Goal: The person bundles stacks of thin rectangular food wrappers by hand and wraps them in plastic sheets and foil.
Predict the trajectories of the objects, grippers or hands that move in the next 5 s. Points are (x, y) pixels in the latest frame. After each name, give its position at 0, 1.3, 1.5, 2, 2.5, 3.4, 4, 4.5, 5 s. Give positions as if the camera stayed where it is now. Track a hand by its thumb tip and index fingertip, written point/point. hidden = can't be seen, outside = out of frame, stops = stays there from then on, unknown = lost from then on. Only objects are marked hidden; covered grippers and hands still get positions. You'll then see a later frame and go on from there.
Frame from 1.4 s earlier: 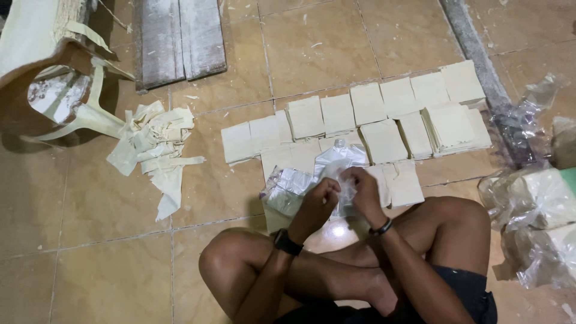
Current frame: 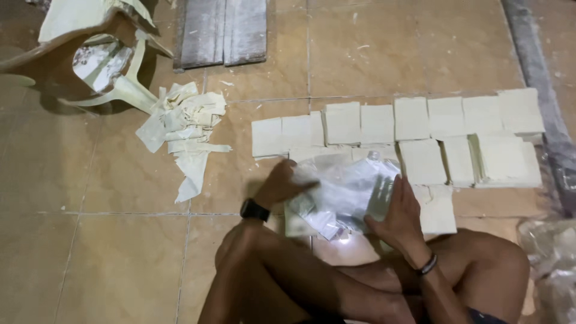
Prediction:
clear plastic bag: (342, 189) (326, 182) (326, 182) (326, 182) (326, 182) (326, 182) (343, 173) (324, 192) (337, 194)
stack of cream rectangular wrappers: (267, 138) (264, 130) (263, 129) (253, 123) (366, 228) (397, 259) (373, 247) (370, 226) (379, 215)
left hand: (319, 189)/(295, 164) (261, 123)/(253, 138) (265, 114)/(256, 131) (264, 123)/(243, 123) (364, 225)/(360, 205) (392, 239)/(380, 231) (346, 189)/(344, 190) (353, 242)/(349, 238) (368, 245)/(360, 240)
right hand: (361, 221)/(396, 178) (261, 136)/(269, 120) (265, 137)/(268, 121) (295, 121)/(293, 102) (417, 216)/(371, 201) (391, 243)/(382, 232) (375, 231)/(356, 236) (379, 240)/(363, 212) (384, 201)/(371, 198)

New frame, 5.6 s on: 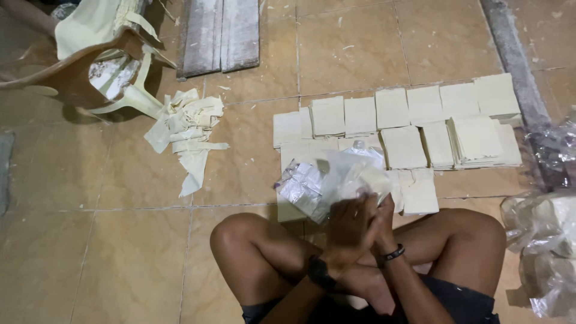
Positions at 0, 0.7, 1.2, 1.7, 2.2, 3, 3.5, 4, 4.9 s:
clear plastic bag: (353, 180) (359, 184) (370, 183) (372, 193) (360, 187) (356, 195) (351, 188) (356, 182) (352, 174)
stack of cream rectangular wrappers: (367, 184) (360, 193) (373, 187) (368, 184) (354, 179) (356, 181) (354, 180) (356, 175) (351, 172)
left hand: (380, 214)/(379, 198) (418, 215)/(404, 224) (342, 209)/(341, 203) (374, 248)/(371, 246) (337, 220)/(338, 210) (349, 244)/(346, 246) (358, 231)/(349, 233) (357, 160)/(362, 154) (353, 169)/(349, 167)
right hand: (362, 196)/(359, 191) (373, 196)/(367, 189) (372, 188)/(369, 180) (372, 195)/(376, 179) (365, 170)/(363, 171) (402, 209)/(396, 205) (375, 175)/(363, 169) (371, 187)/(368, 170) (363, 175)/(365, 167)

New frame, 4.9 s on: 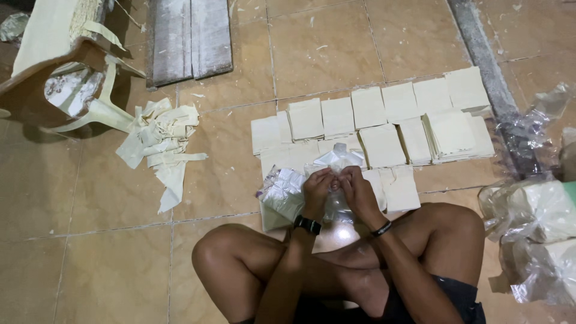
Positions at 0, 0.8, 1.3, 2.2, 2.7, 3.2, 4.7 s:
left hand: (332, 174)/(328, 171) (342, 170)/(343, 180) (341, 170)/(342, 178) (340, 177)/(342, 180) (337, 180)/(338, 183) (330, 210)/(325, 218) (348, 184)/(356, 179)
right hand: (341, 180)/(343, 172) (347, 176)/(347, 172) (349, 175)/(349, 173) (339, 190)/(345, 188) (346, 187)/(348, 183) (363, 171)/(362, 175) (356, 180)/(354, 179)

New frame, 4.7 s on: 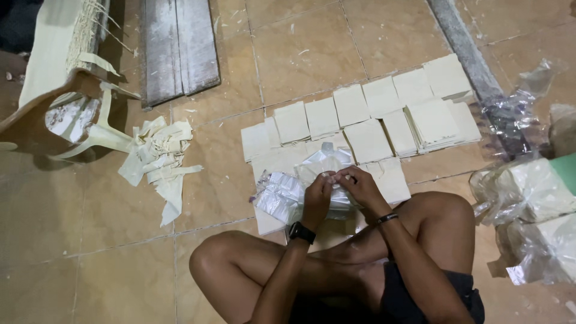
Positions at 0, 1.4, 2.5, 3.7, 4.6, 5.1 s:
clear plastic bag: (322, 175) (325, 178) (320, 180) (322, 178) (334, 178) (469, 179)
stack of cream rectangular wrappers: (320, 175) (323, 177) (319, 178) (320, 177) (333, 176) (470, 178)
left hand: (329, 181)/(337, 175) (327, 182)/(333, 188) (353, 225)/(343, 207) (324, 190)/(321, 197) (330, 167)/(310, 171) (489, 170)/(452, 151)
right hand: (337, 176)/(335, 175) (339, 188)/(339, 190) (333, 195)/(332, 197) (340, 190)/(337, 193) (341, 176)/(349, 179) (472, 175)/(464, 181)

